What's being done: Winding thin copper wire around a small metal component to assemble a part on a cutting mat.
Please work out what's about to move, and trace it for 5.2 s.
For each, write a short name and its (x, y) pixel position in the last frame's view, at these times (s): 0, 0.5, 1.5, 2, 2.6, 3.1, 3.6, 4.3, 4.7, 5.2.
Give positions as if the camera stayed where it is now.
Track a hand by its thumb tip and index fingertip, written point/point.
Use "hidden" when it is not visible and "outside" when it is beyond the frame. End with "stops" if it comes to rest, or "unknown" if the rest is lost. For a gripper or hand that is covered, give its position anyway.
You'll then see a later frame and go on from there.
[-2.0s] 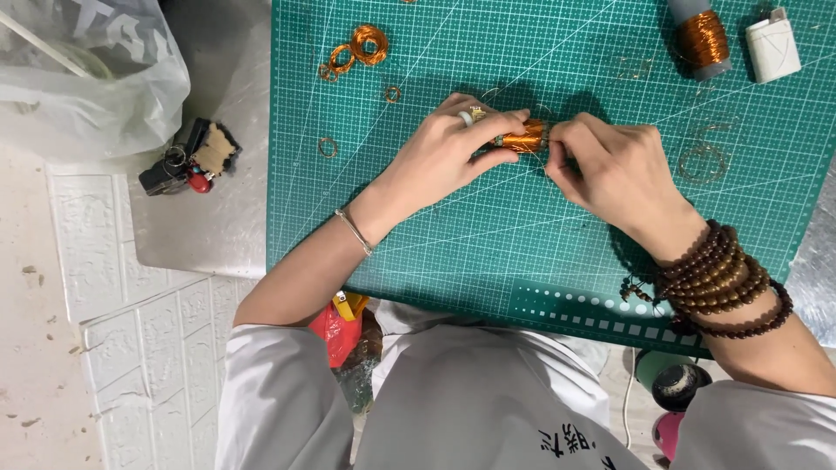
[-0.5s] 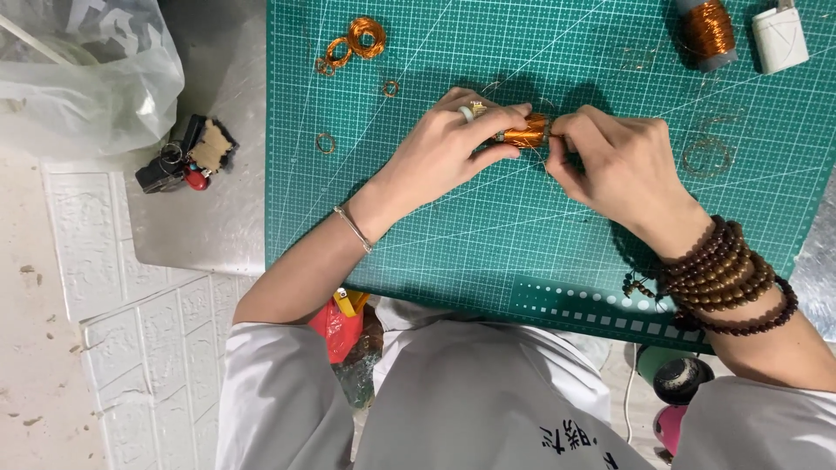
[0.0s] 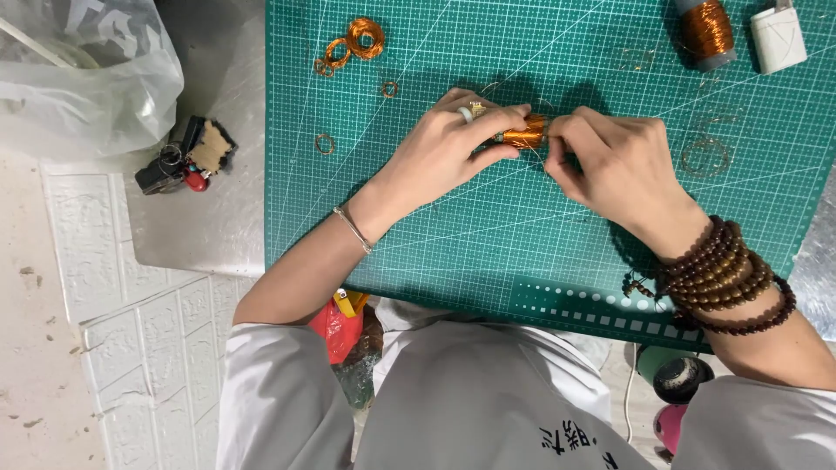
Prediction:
copper-wound motor armature: (522, 132) (523, 132) (526, 148) (522, 155) (522, 144) (533, 136) (543, 132) (547, 131) (542, 134) (534, 135)
left hand: (514, 154)/(521, 121) (515, 152)/(523, 127) (474, 144)/(474, 141) (493, 160)/(484, 151) (477, 140)/(486, 141) (429, 135)/(432, 135) (333, 96)/(334, 95) (510, 134)/(529, 75) (472, 149)/(446, 175) (443, 135)/(417, 167)
right hand: (553, 133)/(560, 143) (558, 131)/(559, 143) (563, 140)/(553, 133) (584, 144)/(560, 136) (582, 143)/(560, 124) (567, 139)/(562, 122) (572, 143)/(577, 111) (569, 140)/(581, 121) (578, 133)/(579, 127) (566, 136)/(573, 129)

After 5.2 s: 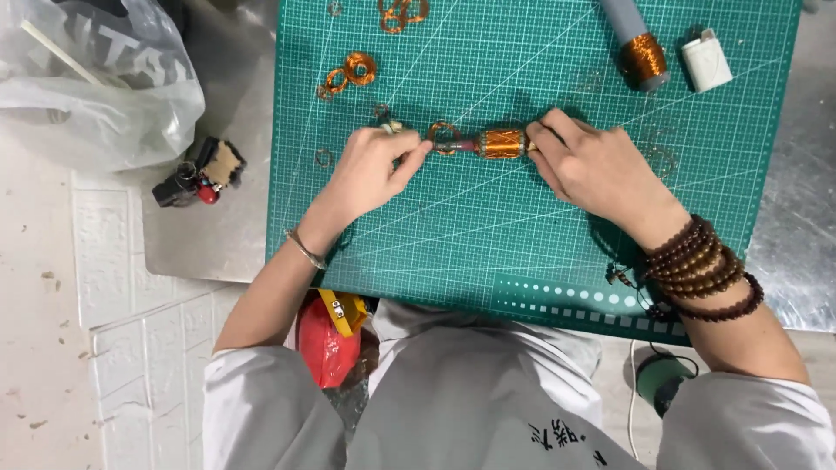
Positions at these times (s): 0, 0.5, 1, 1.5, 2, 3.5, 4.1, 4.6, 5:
thin copper wire strand: hidden hidden hidden hidden hidden (574, 150) (554, 149) (549, 157) (547, 162)
left hand: (428, 149)/(406, 177) (378, 170)/(363, 204) (293, 137)/(283, 168) (429, 199)/(385, 197) (534, 146)/(450, 136) (483, 145)/(491, 114) (483, 139)/(490, 109) (485, 137)/(492, 102) (485, 138)/(500, 114)
right hand: (532, 147)/(538, 142) (532, 149)/(542, 144) (529, 151)/(534, 131) (508, 189)/(492, 130) (543, 164)/(521, 186) (619, 128)/(609, 151) (586, 158)/(576, 172) (565, 178)/(555, 177) (562, 176)/(556, 172)

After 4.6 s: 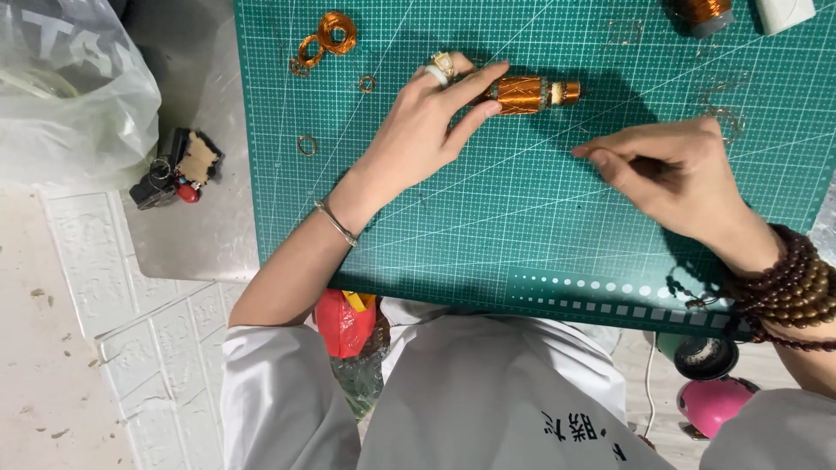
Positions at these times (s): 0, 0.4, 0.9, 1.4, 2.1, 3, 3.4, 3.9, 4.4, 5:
copper-wound motor armature: (517, 95) (519, 96) (519, 93) (519, 87) (520, 88) (524, 111) (525, 120) (522, 89) (517, 89) (515, 88)
thin copper wire strand: (575, 131) (573, 135) (560, 105) (556, 97) hidden (567, 108) (598, 104) (582, 99) (576, 117) (573, 132)
left hand: (495, 108)/(504, 63) (496, 110)/(513, 80) (494, 101)/(511, 74) (494, 94)/(511, 67) (495, 91)/(514, 66) (559, 104)/(557, 97) (512, 150)/(526, 119) (506, 104)/(525, 77) (506, 113)/(509, 72) (505, 115)/(500, 63)
right hand: (595, 158)/(582, 155) (590, 154)/(583, 147) (576, 107)/(576, 101) (566, 100)/(568, 96) (564, 90)/(578, 97) (571, 117)/(575, 111) (618, 94)/(622, 101) (603, 106)/(602, 106) (591, 139)/(588, 132) (584, 157)/(579, 152)

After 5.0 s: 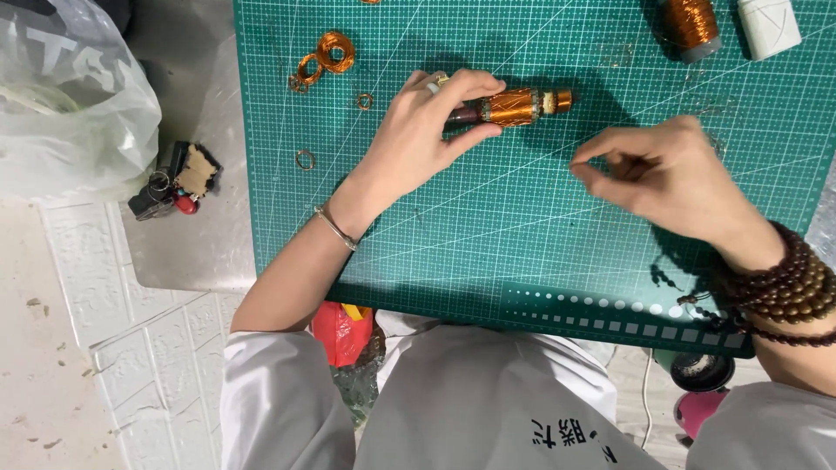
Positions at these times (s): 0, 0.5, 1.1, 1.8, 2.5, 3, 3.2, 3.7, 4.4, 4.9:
thin copper wire strand: (566, 151) (563, 119) (546, 133) (553, 131) (550, 134) (545, 144) (545, 138) (543, 137) (540, 107) hidden
left hand: (499, 133)/(494, 84) (496, 117)/(512, 94) (493, 118)/(515, 94) (498, 135)/(493, 86) (498, 141)/(493, 92) (497, 131)/(493, 93) (498, 126)/(498, 91) (495, 115)/(504, 90) (495, 114)/(513, 99) (500, 117)/(504, 95)
right hand: (576, 175)/(572, 171) (578, 139)/(581, 131) (554, 144)/(556, 138) (565, 140)/(567, 132) (562, 147)/(566, 138) (556, 160)/(556, 151) (556, 155)/(557, 147) (552, 156)/(553, 146) (546, 107)/(553, 97) (543, 107)/(553, 108)

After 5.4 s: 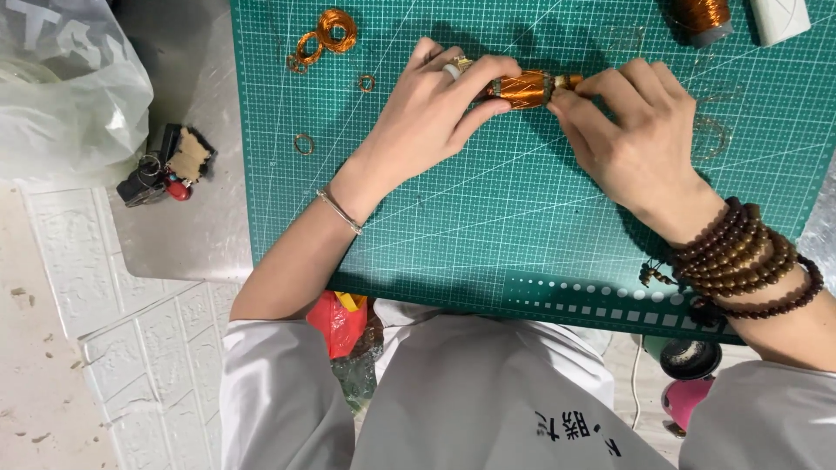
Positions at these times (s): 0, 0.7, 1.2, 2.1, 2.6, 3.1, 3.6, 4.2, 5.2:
thin copper wire strand: hidden hidden hidden (541, 138) (540, 151) (550, 131) (563, 99) hidden hidden
left hand: (509, 104)/(512, 74) (509, 104)/(514, 77) (511, 105)/(517, 78) (526, 129)/(526, 138) (514, 141)/(520, 157) (501, 126)/(506, 137) (511, 114)/(505, 64) (511, 110)/(509, 66) (508, 107)/(511, 73)
right hand: (549, 98)/(567, 103) (547, 96)/(563, 105) (551, 94)/(564, 98) (546, 148)/(549, 134) (548, 160)/(543, 157) (563, 143)/(558, 136) (578, 98)/(582, 104) (580, 88)/(588, 107) (561, 96)/(572, 105)

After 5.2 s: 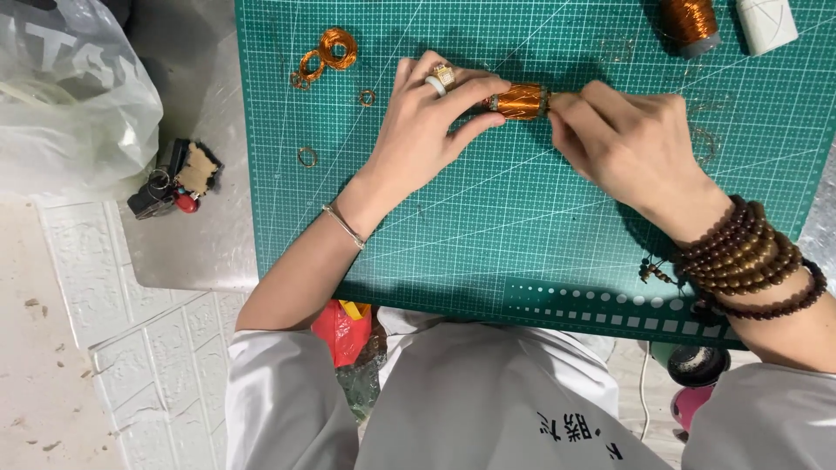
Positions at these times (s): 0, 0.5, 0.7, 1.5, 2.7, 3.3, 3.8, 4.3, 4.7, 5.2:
left hand: (504, 117)/(506, 85) (504, 117)/(506, 85) (504, 119)/(502, 84) (503, 121)/(498, 84) (487, 114)/(481, 119) (405, 118)/(399, 130) (383, 99)/(358, 92) (430, 74)/(422, 59) (410, 113)/(376, 153) (410, 106)/(391, 138)
right hand: (555, 106)/(567, 114) (555, 99)/(563, 113) (561, 101)/(571, 108) (562, 99)/(565, 116) (555, 107)/(567, 122) (577, 117)/(579, 123) (549, 117)/(554, 89) (556, 107)/(557, 90) (560, 100)/(557, 92) (573, 94)/(575, 85)

